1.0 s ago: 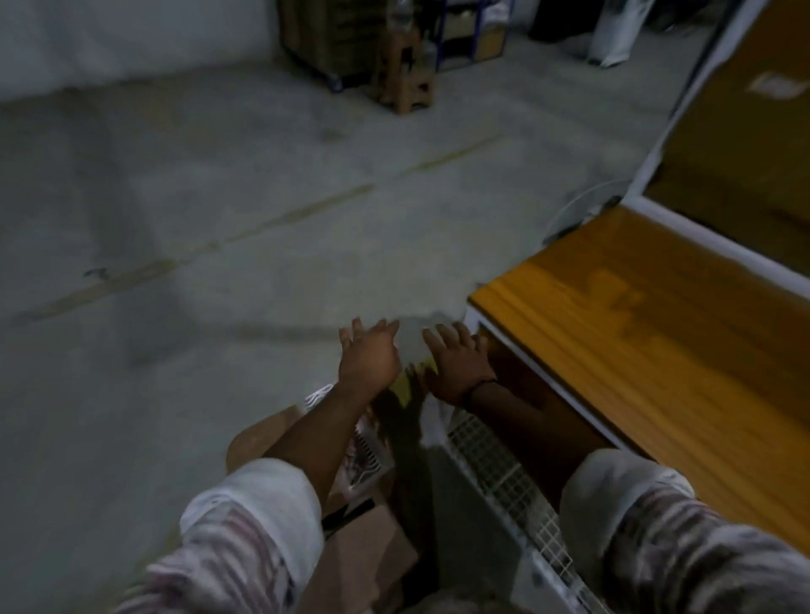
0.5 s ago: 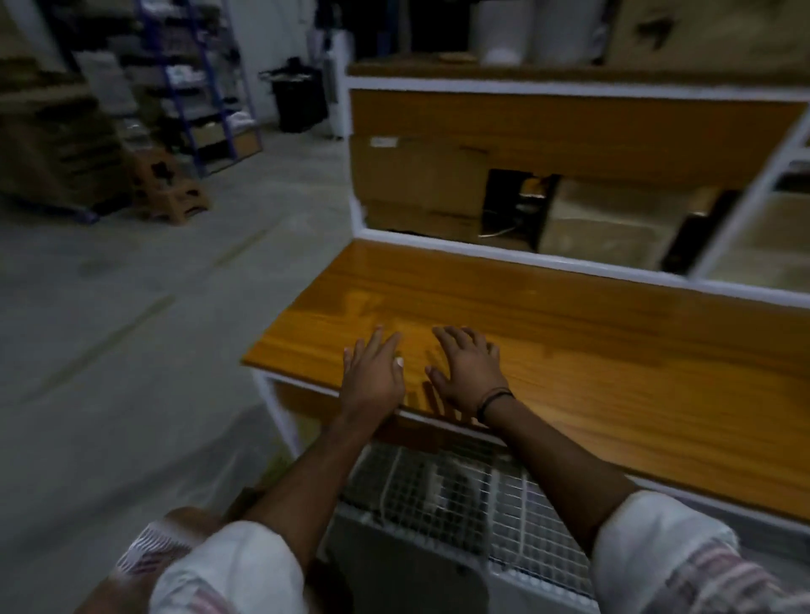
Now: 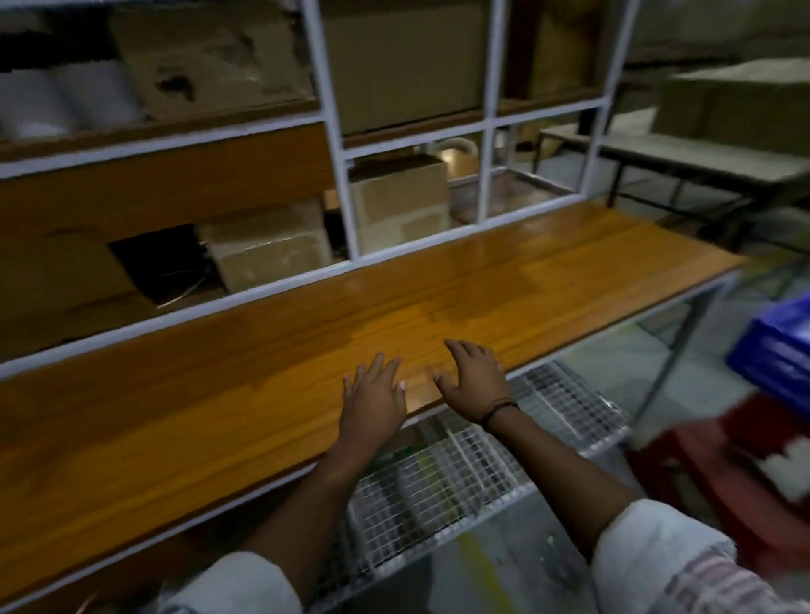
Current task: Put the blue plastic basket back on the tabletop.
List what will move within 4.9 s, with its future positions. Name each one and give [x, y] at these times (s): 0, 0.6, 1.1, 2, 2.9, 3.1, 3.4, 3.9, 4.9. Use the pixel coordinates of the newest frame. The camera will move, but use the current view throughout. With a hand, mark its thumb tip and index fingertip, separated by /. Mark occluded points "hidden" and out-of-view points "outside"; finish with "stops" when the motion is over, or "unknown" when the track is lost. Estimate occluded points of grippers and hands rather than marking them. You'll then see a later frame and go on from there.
blue plastic basket with white packets: [782, 352] [782, 352] [782, 352] [782, 352] outside outside outside outside [730, 204]
left hand: [403, 380]/[397, 355] [620, 352]/[628, 331] [706, 333]/[717, 319] outside outside outside outside outside [636, 163]/[607, 146]
right hand: [435, 368]/[448, 335] [688, 370]/[719, 350] [797, 381]/outside outside outside outside outside outside outside

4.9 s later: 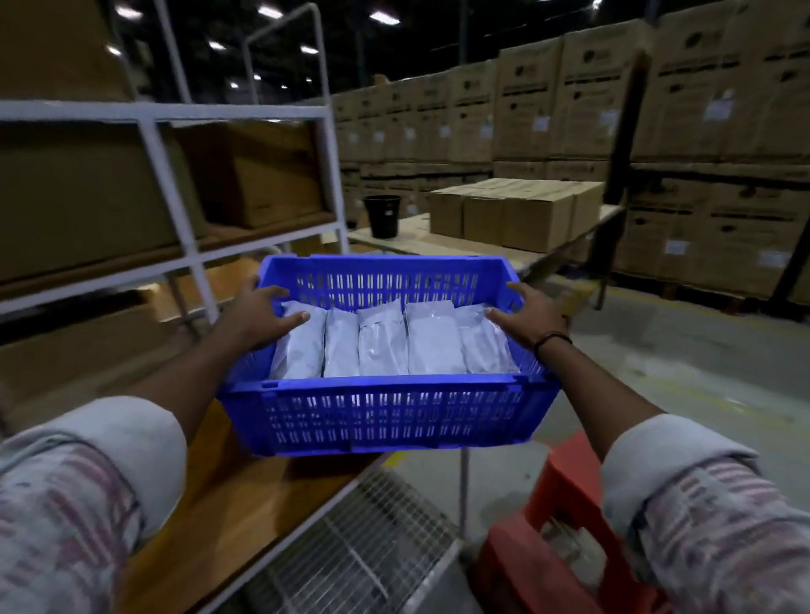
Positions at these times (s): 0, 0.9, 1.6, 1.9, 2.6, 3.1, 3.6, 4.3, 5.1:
blue plastic basket with white packets: [390, 354] outside outside outside hidden hidden hidden hidden hidden
left hand: [294, 317]/[272, 296] outside unknown
right hand: [473, 314]/[499, 289] outside outside outside outside outside outside unknown

